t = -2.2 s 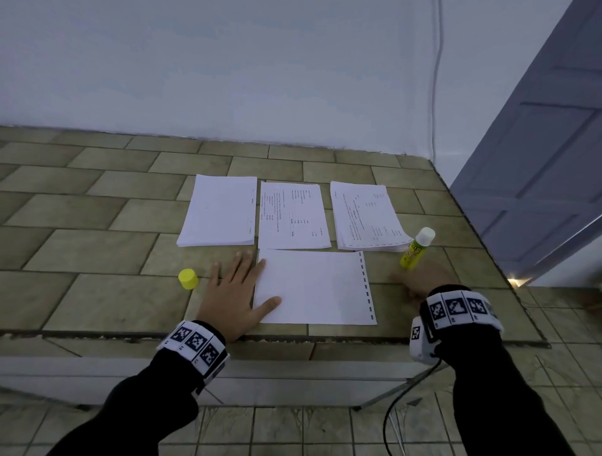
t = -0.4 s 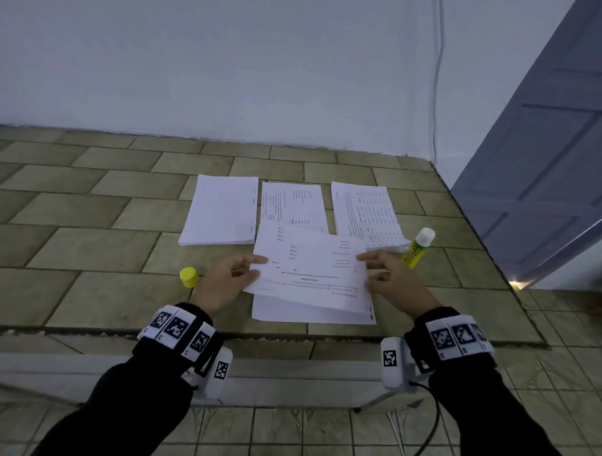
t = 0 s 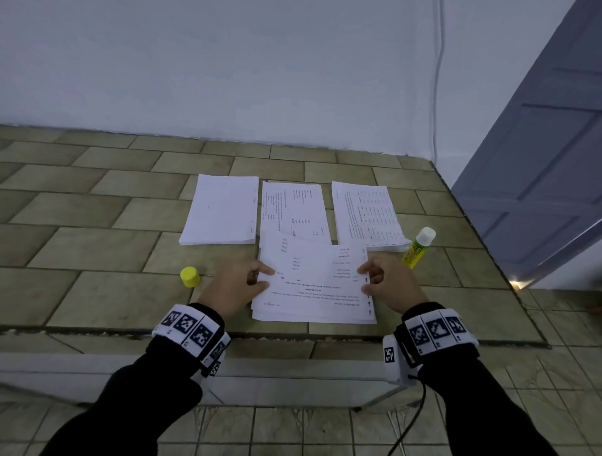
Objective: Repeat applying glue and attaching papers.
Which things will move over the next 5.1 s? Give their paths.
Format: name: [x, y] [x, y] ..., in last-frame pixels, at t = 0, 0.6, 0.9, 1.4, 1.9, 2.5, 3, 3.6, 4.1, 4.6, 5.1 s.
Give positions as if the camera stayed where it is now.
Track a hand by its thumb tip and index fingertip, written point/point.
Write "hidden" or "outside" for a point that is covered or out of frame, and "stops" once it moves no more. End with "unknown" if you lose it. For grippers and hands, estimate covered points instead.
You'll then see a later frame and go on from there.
printed form sheet: [313, 280] [312, 284] [312, 285] [313, 286] [313, 286] [307, 288] [313, 291] [311, 289] [311, 289] [312, 290] [317, 292]
left hand: [266, 280]/[273, 271] [266, 292]/[269, 280] [267, 297]/[271, 284] [266, 300]/[271, 285] [266, 300]/[270, 284] [276, 277]/[270, 255] [275, 280]/[268, 256] [275, 283]/[266, 268] [285, 281]/[267, 258] [291, 288]/[269, 256] [300, 312]/[271, 254]
right hand: [363, 288]/[359, 272] [364, 304]/[358, 280] [365, 303]/[356, 279] [367, 304]/[358, 280] [366, 305]/[357, 281] [315, 283]/[320, 258] [353, 280]/[363, 261] [290, 289]/[298, 263] [295, 278]/[305, 261] [345, 279]/[356, 257] [344, 277]/[346, 255]

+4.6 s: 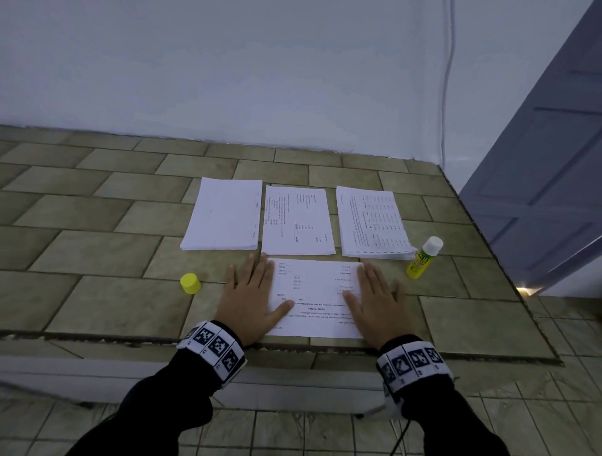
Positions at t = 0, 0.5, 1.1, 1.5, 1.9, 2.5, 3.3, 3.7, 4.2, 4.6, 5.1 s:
yellow glue stick: [424, 258] [424, 258] [424, 258] [424, 258] [424, 258] [424, 258] [421, 258] [417, 257] [411, 257] [397, 262] [348, 261]
printed form sheet: [314, 299] [319, 301] [331, 242] [300, 222] stops
blank sheet with dashed edge and small footer: [224, 213] [224, 213] [224, 213] [224, 213] [224, 213] [224, 213] [224, 208] [224, 209] [306, 218] [318, 297] [311, 307]
left hand: [292, 298]/[270, 262] [301, 323]/[273, 261] [296, 305]/[272, 258] [296, 305]/[274, 261] [294, 303]/[271, 261] [290, 298]/[275, 262] [255, 235]/[225, 229] [249, 228]/[229, 228] [290, 252]/[288, 228] [285, 346]/[295, 309] [281, 321]/[269, 279]
right hand: [348, 289]/[360, 265] [347, 285]/[350, 263] [392, 214]/[387, 216] [340, 230]/[339, 225] [329, 230]/[331, 224] [324, 224]/[330, 219] [408, 256]/[427, 252] [413, 259]/[427, 250] [404, 261]/[416, 248] [392, 260]/[397, 245] [339, 266]/[354, 247]

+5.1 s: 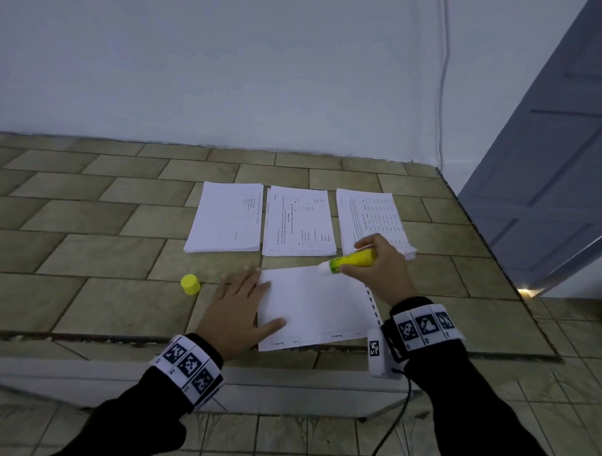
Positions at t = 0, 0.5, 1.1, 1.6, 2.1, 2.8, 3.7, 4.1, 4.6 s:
yellow glue stick: [349, 260] [284, 253] [329, 255] [324, 259] [296, 277] [308, 297] [379, 307] [288, 311] [279, 262]
left hand: [284, 319]/[272, 280] [282, 316]/[268, 272] [280, 317]/[267, 272] [283, 323]/[267, 273] [282, 323]/[268, 273] [268, 300]/[269, 275] stops
right hand: [340, 266]/[355, 247] [278, 267]/[284, 252] [327, 264]/[334, 256] [314, 271]/[322, 264] [290, 286]/[297, 277] [300, 307]/[306, 302] [370, 318]/[373, 309] [280, 322]/[283, 307] [278, 274]/[281, 261]

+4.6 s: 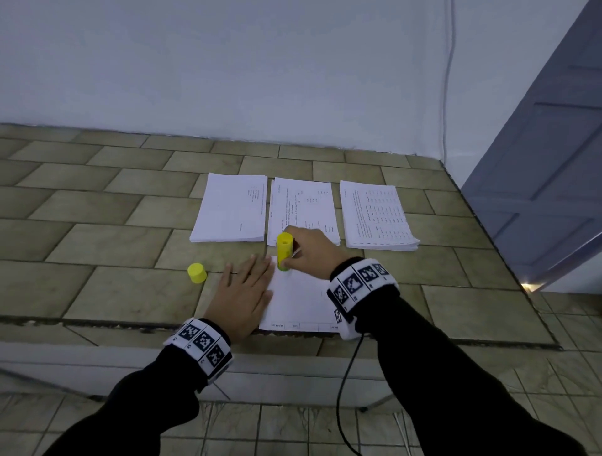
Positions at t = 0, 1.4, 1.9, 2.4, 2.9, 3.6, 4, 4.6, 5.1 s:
yellow glue stick: [284, 251] [345, 260] [376, 289] [369, 246] [399, 252] [424, 242] stops
sheet printed with a table: [376, 215] [376, 215] [376, 215] [376, 215] [376, 215] [376, 215] [373, 210] [373, 211] [311, 249]
left hand: [269, 287]/[268, 276] [288, 310]/[271, 264] [289, 309]/[272, 262] [289, 310]/[271, 263] [289, 310]/[271, 262] [288, 310]/[272, 261] [291, 316]/[271, 260] [282, 298]/[267, 256] [242, 231]/[250, 226]
right hand: [283, 263]/[285, 250] [340, 272]/[345, 264] [366, 305]/[365, 289] [362, 258]/[363, 240] [394, 262]/[401, 253] [396, 266]/[412, 277] [360, 235]/[372, 228] [362, 228]/[375, 222] [345, 275]/[340, 254]

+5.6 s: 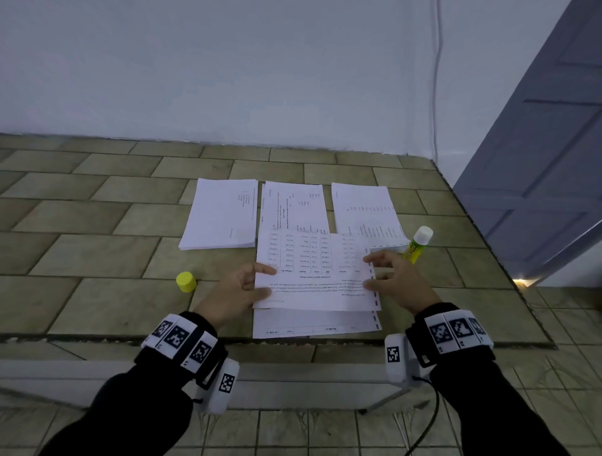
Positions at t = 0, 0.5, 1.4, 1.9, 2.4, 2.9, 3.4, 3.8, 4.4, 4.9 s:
sheet printed with a table: [317, 272] [312, 285] [301, 293] stops
left hand: [269, 290]/[273, 276] [267, 294]/[271, 286] [256, 306]/[258, 293] [255, 310]/[256, 296] [255, 311]/[256, 296] [260, 304]/[257, 282] [264, 293]/[258, 275] [263, 292]/[257, 273] [264, 293]/[258, 274] [265, 290]/[259, 266]
right hand: [364, 285]/[364, 264] [358, 299]/[359, 286] [353, 312]/[348, 292] [355, 318]/[349, 292] [354, 318]/[349, 293] [355, 312]/[347, 289] [270, 306]/[279, 273] [314, 288]/[326, 259] [274, 297]/[284, 265] [314, 279]/[330, 254]

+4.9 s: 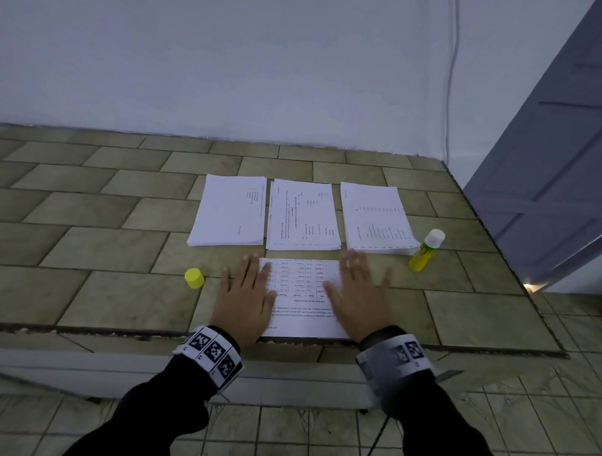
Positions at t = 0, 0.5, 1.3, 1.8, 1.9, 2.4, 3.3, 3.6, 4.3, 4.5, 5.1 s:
yellow glue stick: [426, 250] [426, 250] [426, 250] [426, 250] [426, 250] [426, 250] [426, 250] [417, 250] [420, 249] [412, 250] [380, 254]
sheet printed with a table: [308, 297] [307, 299] [314, 300] [323, 250] [329, 219] [301, 214] stops
white sheet with small address block: [229, 210] [229, 210] [229, 210] [229, 210] [229, 210] [229, 210] [229, 210] [230, 204] [264, 177] [323, 241] [319, 293]
left hand: [273, 289]/[266, 264] [272, 290]/[261, 261] [283, 294]/[262, 258] [287, 297]/[261, 256] [287, 298]/[263, 257] [287, 297]/[268, 259] [251, 213]/[229, 205] [248, 238]/[239, 231] [259, 192]/[240, 185] [303, 277]/[302, 249] [292, 327]/[300, 287]
right hand: [323, 279]/[339, 254] [335, 290]/[345, 260] [352, 267]/[350, 256] [376, 227]/[374, 228] [380, 209]/[377, 209] [336, 231]/[336, 224] [407, 228]/[448, 217] [411, 251]/[425, 247] [411, 250]/[423, 246] [403, 258]/[414, 245] [374, 257]/[375, 249]

